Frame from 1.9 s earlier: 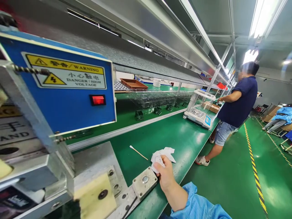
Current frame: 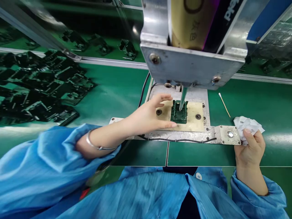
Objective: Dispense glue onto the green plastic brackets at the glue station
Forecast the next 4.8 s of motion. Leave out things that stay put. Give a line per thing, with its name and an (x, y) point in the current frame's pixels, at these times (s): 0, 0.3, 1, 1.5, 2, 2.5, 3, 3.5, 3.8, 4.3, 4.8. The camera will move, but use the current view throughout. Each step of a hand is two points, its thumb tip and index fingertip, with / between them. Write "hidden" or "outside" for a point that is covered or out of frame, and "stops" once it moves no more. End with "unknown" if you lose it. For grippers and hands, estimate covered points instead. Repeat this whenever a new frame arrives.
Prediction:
green plastic bracket: (179, 112) (178, 116) (164, 197) (175, 205) (161, 176) (153, 173) (153, 167) (153, 165) (151, 165) (148, 164) (159, 192)
crumpled white wipe: (245, 130) (245, 129) (199, 201) (209, 177) (204, 113) (185, 109) (179, 112) (175, 114) (174, 116) (190, 138) (211, 156)
left hand: (175, 124)/(171, 100) (181, 118)/(177, 106) (173, 168)/(191, 179) (177, 193)/(195, 178) (151, 196)/(169, 151) (144, 190)/(158, 148) (145, 181)/(156, 143) (145, 180)/(156, 141) (137, 183)/(152, 141) (136, 198)/(125, 149) outside/(121, 188)
right hand: (245, 129)/(246, 129) (245, 129)/(245, 129) (207, 193)/(200, 199) (203, 169)/(210, 170) (206, 112)/(202, 111) (186, 111)/(185, 107) (180, 116)/(181, 106) (173, 110)/(176, 112) (170, 109)/(176, 116) (190, 134)/(193, 143) (209, 157)/(208, 151)

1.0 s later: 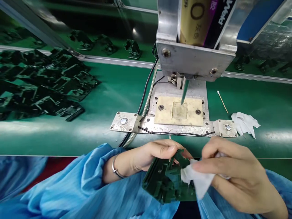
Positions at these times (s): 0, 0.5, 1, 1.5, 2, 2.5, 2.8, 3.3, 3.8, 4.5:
green plastic bracket: (168, 179) (178, 183) (164, 161) (157, 159) (157, 155) (157, 153) (155, 153) (153, 150) (164, 170) (162, 156)
crumpled white wipe: (199, 176) (207, 158) (203, 107) (185, 104) (180, 106) (176, 108) (176, 109) (190, 130) (210, 146) (235, 142)
left hand: (176, 151)/(191, 164) (181, 166)/(195, 161) (157, 173)/(172, 138) (150, 170)/(162, 136) (151, 164)/(160, 133) (151, 163)/(159, 131) (144, 166)/(156, 130) (144, 176)/(135, 132) (157, 196)/(136, 156) (153, 176)/(146, 140)
right hand: (205, 171)/(200, 172) (202, 151)/(208, 153) (204, 106)/(201, 106) (186, 105)/(185, 102) (181, 109)/(182, 101) (174, 103)/(177, 106) (172, 103)/(177, 110) (190, 126)/(192, 135) (208, 147)/(207, 143) (235, 142)/(235, 138)

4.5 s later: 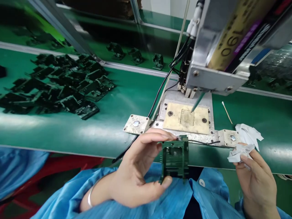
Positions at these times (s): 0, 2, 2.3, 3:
crumpled white wipe: (240, 153) outside (250, 187) (257, 172)
right hand: (241, 153)/(240, 148) outside/(290, 191) (271, 195)/(265, 192) (268, 181)/(273, 175)

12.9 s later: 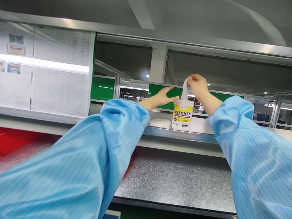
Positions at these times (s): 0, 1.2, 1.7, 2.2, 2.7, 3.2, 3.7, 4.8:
white canister lid: (160, 123) (160, 123) (163, 118) (165, 114) (186, 98) (183, 101) hidden hidden
white wet wipe sheet: (185, 89) hidden hidden (149, 85) (148, 85) (169, 87) hidden hidden
right hand: (189, 79)/(186, 78) (175, 103)/(172, 96) unknown

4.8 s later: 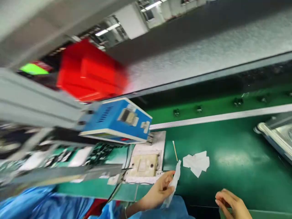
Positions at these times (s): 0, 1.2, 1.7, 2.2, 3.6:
white wet wipe sheet: (173, 182) outside outside outside outside
left hand: (177, 187)/(177, 180) outside outside unknown
right hand: (216, 197)/(216, 205) outside unknown

